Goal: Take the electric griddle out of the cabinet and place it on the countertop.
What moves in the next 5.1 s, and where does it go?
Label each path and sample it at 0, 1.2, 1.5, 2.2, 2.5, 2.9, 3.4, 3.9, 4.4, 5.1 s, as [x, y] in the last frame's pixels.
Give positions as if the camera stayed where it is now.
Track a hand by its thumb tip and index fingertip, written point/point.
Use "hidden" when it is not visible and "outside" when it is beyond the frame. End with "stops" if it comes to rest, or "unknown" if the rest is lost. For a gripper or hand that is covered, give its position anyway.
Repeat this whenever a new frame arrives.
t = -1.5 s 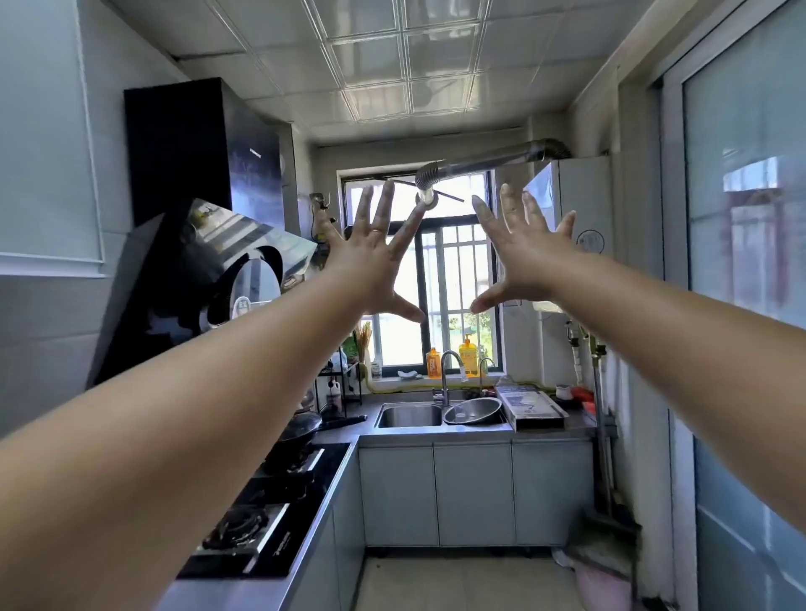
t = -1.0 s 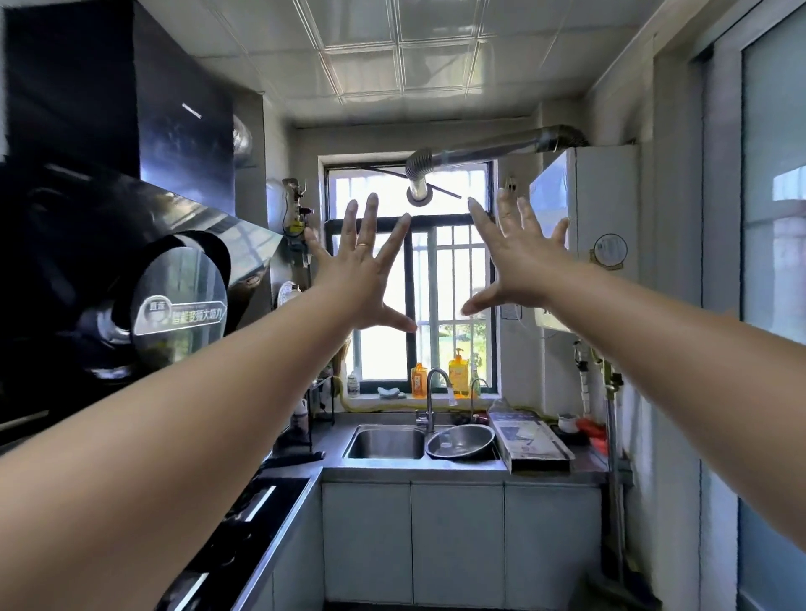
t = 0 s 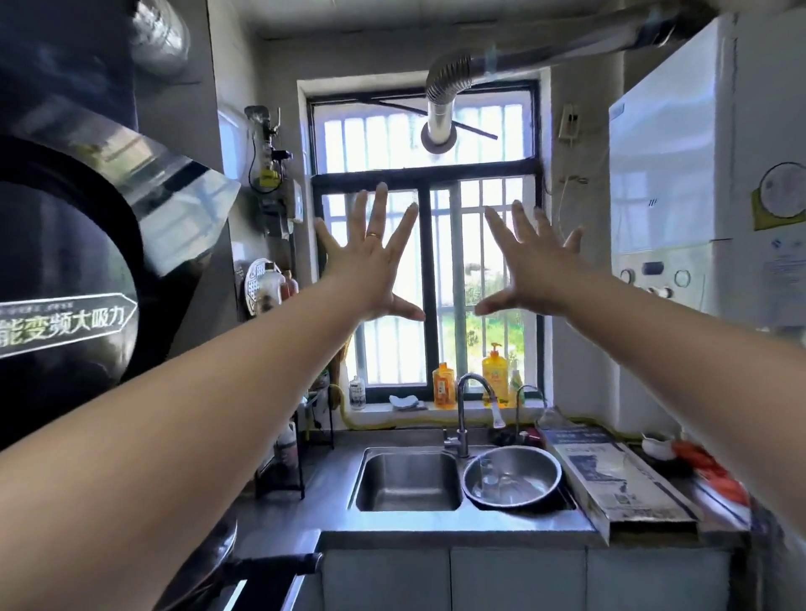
grey-green sink cabinet door: [385, 580] [385, 580] [385, 580] [372, 601] outside outside outside outside stops
red and black electric griddle: hidden hidden hidden hidden hidden [410, 579] [410, 579] [410, 579] [407, 599] outside
white foam packaging: hidden hidden hidden hidden hidden [408, 601] [408, 601] [408, 601] outside outside
left hand: [429, 313]/[411, 199] [446, 490]/[429, 438] [441, 567]/[422, 512] [421, 539]/[423, 534] [422, 549]/[414, 566] outside/[360, 591] outside outside outside outside
right hand: [472, 310]/[493, 200] [453, 490]/[463, 442] [449, 568]/[461, 519] [467, 589]/[478, 569] [467, 599]/[475, 576] outside outside outside outside outside

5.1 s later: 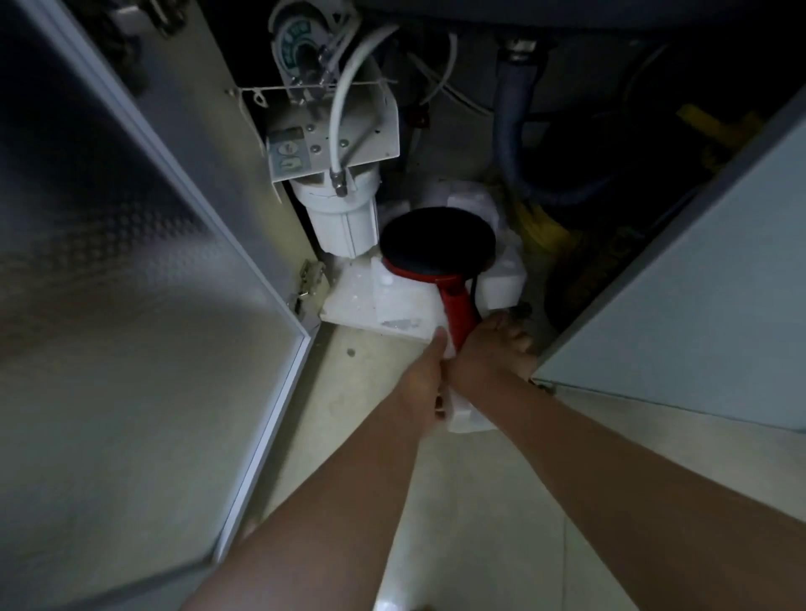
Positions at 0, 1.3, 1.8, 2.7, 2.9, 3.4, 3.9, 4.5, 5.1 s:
grey-green sink cabinet door: [126, 315] [126, 315] [186, 302] [252, 308] [348, 257] outside hidden hidden hidden

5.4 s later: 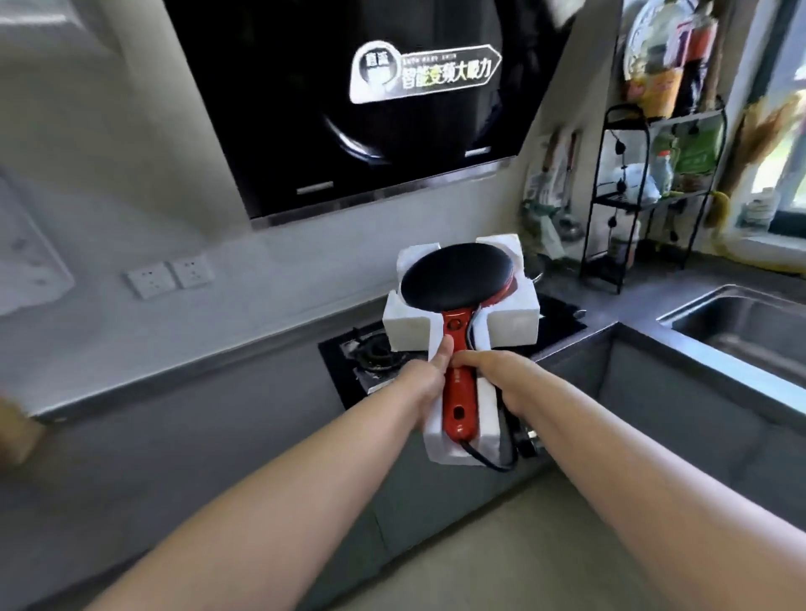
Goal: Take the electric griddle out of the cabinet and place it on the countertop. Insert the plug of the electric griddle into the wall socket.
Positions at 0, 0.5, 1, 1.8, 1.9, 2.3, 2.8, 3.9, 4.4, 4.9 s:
red and black electric griddle: [457, 300] [79, 402] outside [34, 429] [33, 431] [38, 439] [11, 439] [16, 440] [0, 436] [22, 385]
white foam packaging: [443, 325] [116, 420] [27, 458] [63, 458] [62, 460] [72, 469] [58, 469] [57, 467] [59, 463] [63, 456]
black power plug with cord: [526, 443] [126, 543] [33, 540] [65, 499] [61, 502] [69, 517] hidden hidden hidden hidden
left hand: [458, 326]/[459, 376] [54, 438]/[85, 482] outside [26, 462]/[46, 480] [25, 466]/[44, 481] [31, 484]/[50, 494] outside/[15, 487] outside/[16, 496] outside/[14, 497] [7, 492]/[5, 491]
right hand: [442, 358]/[448, 369] [40, 475]/[62, 484] outside [11, 474]/[32, 478] [6, 477]/[31, 481] [13, 494]/[51, 494] [21, 492]/[52, 469] [12, 507]/[47, 497] outside/[17, 490] [34, 427]/[62, 423]

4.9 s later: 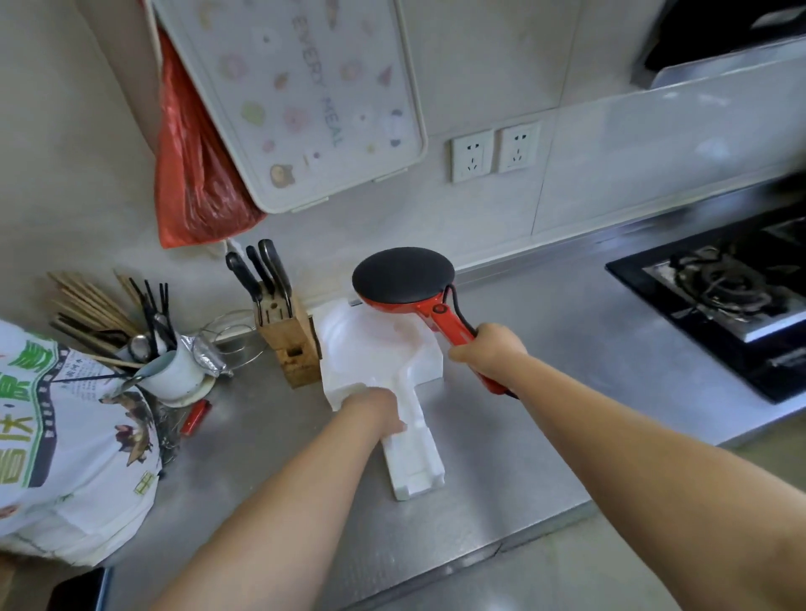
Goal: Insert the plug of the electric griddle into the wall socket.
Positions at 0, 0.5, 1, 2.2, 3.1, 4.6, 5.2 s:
red and black electric griddle: [413, 292] [520, 285] [509, 300] stops
black power plug with cord: hidden hidden [643, 322] [628, 327] [598, 238] [521, 160] [517, 159]
left hand: [405, 421]/[381, 413] [563, 308]/[568, 328] [569, 322]/[561, 320] [590, 319]/[587, 315] [598, 251]/[594, 253] [521, 163]/[516, 174] [516, 160]/[517, 170]
right hand: [451, 351]/[466, 347] [581, 335]/[591, 331] [579, 331]/[581, 323] [620, 324]/[623, 327] [609, 239]/[600, 238] [532, 162]/[540, 163] [528, 160]/[535, 160]

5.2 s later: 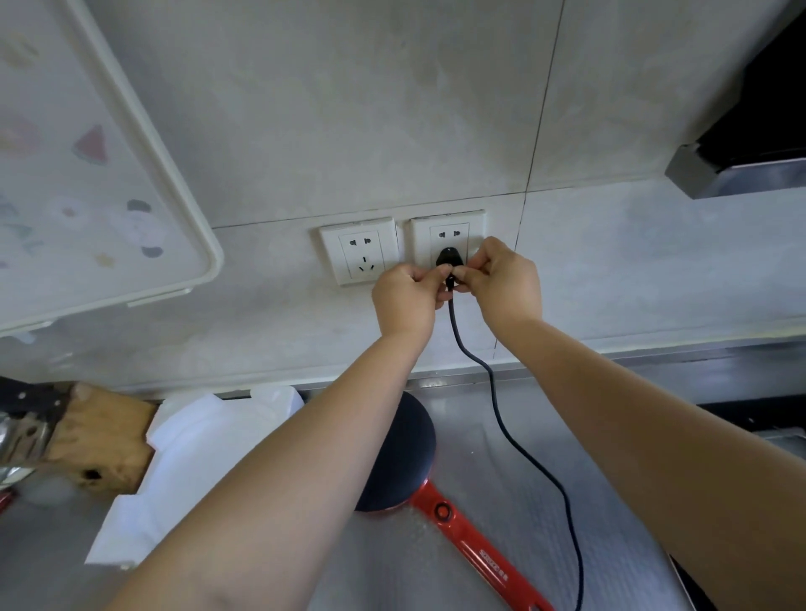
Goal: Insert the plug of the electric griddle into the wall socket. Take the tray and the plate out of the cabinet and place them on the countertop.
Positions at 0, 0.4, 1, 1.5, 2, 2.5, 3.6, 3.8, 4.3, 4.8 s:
red and black electric griddle: [403, 464] [403, 464] [390, 467] [387, 451] [374, 446] [378, 446] [374, 438] stops
left hand: [444, 265]/[438, 284] [451, 449]/[445, 447] [474, 544]/[481, 525] [505, 483]/[495, 456] [484, 438]/[479, 412] [479, 491]/[474, 431] outside outside outside outside
right hand: [464, 269]/[475, 272] [496, 398]/[509, 402] [580, 547]/[575, 524] [579, 431]/[571, 413] [537, 390]/[524, 366] [536, 451]/[525, 423] outside outside outside outside

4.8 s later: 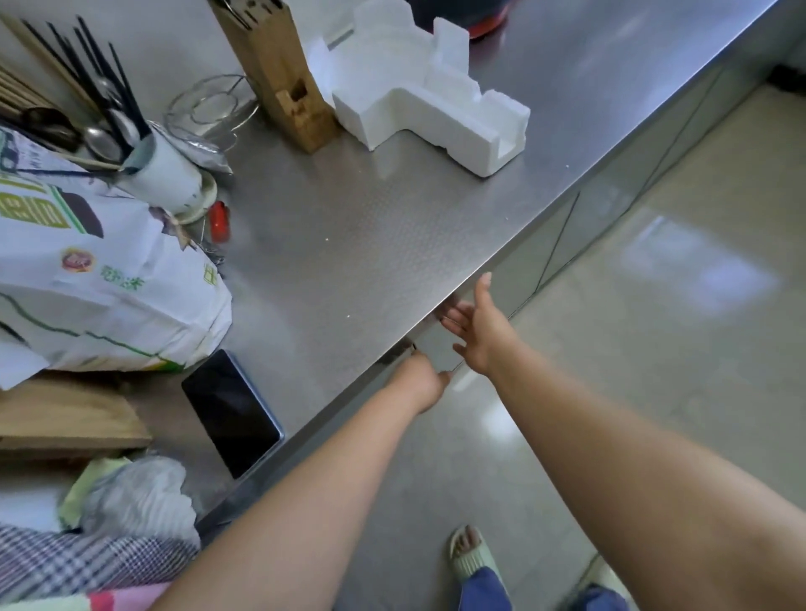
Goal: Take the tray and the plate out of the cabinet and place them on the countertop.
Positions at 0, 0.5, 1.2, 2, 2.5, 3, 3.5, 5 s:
grey-green dish cabinet door: [504, 287] [518, 291] [604, 277] [610, 282] stops
cream rectangular tray: hidden hidden [457, 323] [457, 323] [457, 323] [436, 325] [461, 329] [689, 341]
white oval plate: hidden hidden [453, 332] [453, 332] [453, 332] [433, 333] [456, 336] [688, 378]
left hand: [446, 366]/[413, 350] [479, 381]/[428, 370] [724, 315]/[769, 265] [643, 341]/[669, 293] [479, 342]/[467, 355] unknown
right hand: [486, 270]/[448, 303] [500, 297]/[492, 333] outside/[799, 289] [737, 332]/[725, 290] [536, 341]/[524, 327] [469, 322]/[472, 331] [498, 343]/[494, 344] [777, 367]/[755, 366]

